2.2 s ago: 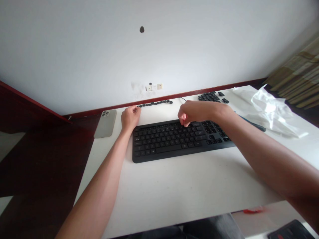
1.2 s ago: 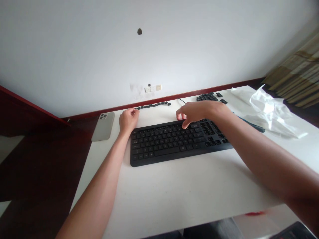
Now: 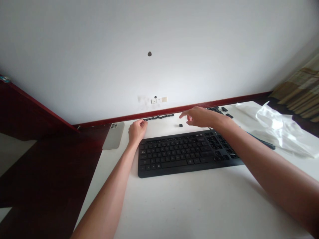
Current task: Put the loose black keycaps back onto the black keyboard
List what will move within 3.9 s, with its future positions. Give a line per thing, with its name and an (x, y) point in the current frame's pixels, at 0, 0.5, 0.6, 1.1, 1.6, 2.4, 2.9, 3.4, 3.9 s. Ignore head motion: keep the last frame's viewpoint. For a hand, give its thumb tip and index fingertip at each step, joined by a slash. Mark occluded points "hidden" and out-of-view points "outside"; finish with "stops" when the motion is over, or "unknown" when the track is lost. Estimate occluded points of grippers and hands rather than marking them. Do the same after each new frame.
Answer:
black keycap: (180, 125) (181, 125) (183, 127) (184, 127) (183, 127) (195, 140) stops
right hand: (188, 122)/(179, 119) (184, 126)/(181, 127) (187, 126)/(181, 127) (189, 127)/(182, 128) (187, 128)/(183, 129) (200, 141)/(195, 140) (200, 141)/(196, 141) (198, 139)/(195, 137) (197, 139)/(186, 133)

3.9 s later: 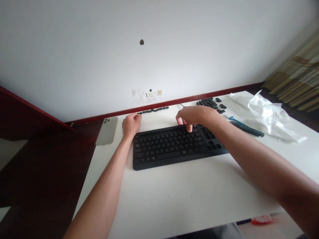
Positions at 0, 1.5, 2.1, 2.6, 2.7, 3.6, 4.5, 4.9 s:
left hand: (139, 116)/(140, 120) (138, 116)/(140, 120) (139, 116)/(140, 121) (139, 117)/(140, 121) (139, 116)/(140, 120) (127, 112)/(130, 117) (126, 117)/(127, 114) (128, 117)/(128, 113)
right hand: (191, 130)/(180, 125) (191, 133)/(180, 126) (191, 129)/(177, 123) (199, 124)/(194, 124) (205, 123)/(197, 125) (195, 130)/(189, 132) (145, 114)/(136, 106) (138, 115)/(131, 110)

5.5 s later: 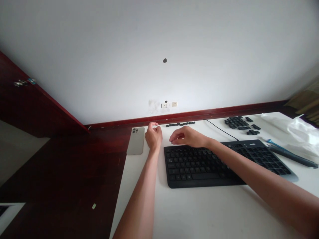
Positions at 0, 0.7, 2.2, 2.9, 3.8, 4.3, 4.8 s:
black keycap: (172, 142) (173, 150) (172, 151) (173, 151) hidden hidden (172, 150)
right hand: (173, 142)/(171, 142) (177, 149)/(173, 152) (178, 149)/(175, 154) (177, 149)/(174, 154) (181, 149)/(177, 155) (179, 149)/(176, 154) (178, 148)/(174, 152)

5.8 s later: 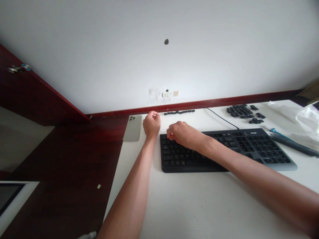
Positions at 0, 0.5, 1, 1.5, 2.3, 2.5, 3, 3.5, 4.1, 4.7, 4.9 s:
black keycap: (165, 114) (165, 114) (165, 114) (165, 114) (165, 114) (165, 114) (165, 114) (165, 114) (165, 114) (173, 135) (173, 136)
right hand: (174, 135)/(170, 140) (174, 134)/(169, 139) (174, 134)/(171, 139) (174, 133)/(171, 139) (175, 135)/(170, 138) (175, 135)/(171, 139) (175, 136)/(171, 139) (178, 120)/(168, 110) (167, 114)/(159, 110) (177, 136)/(171, 135) (176, 136)/(171, 136)

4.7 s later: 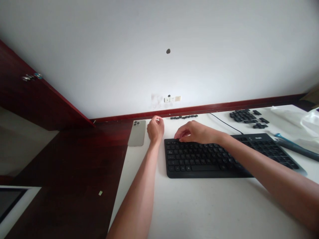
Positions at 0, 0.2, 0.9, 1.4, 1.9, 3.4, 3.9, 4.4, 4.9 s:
right hand: (181, 141)/(175, 140) (181, 141)/(175, 140) (180, 142)/(176, 144) (181, 140)/(176, 144) (178, 143)/(175, 140) (201, 118)/(198, 119) (195, 109)/(190, 102) (174, 120)/(165, 110) (175, 122)/(170, 121)

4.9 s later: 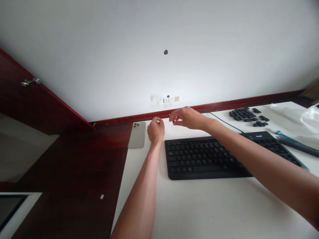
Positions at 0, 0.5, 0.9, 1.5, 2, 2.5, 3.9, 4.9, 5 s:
black keycap: (172, 120) (183, 138) (183, 141) (182, 143) (182, 144) hidden hidden hidden hidden
right hand: (175, 123)/(170, 122) (187, 139)/(182, 140) (187, 141)/(183, 143) (187, 140)/(182, 145) (184, 142)/(182, 143) (184, 143)/(180, 141) (194, 131)/(188, 133) (175, 119)/(169, 117) (174, 119)/(169, 117)

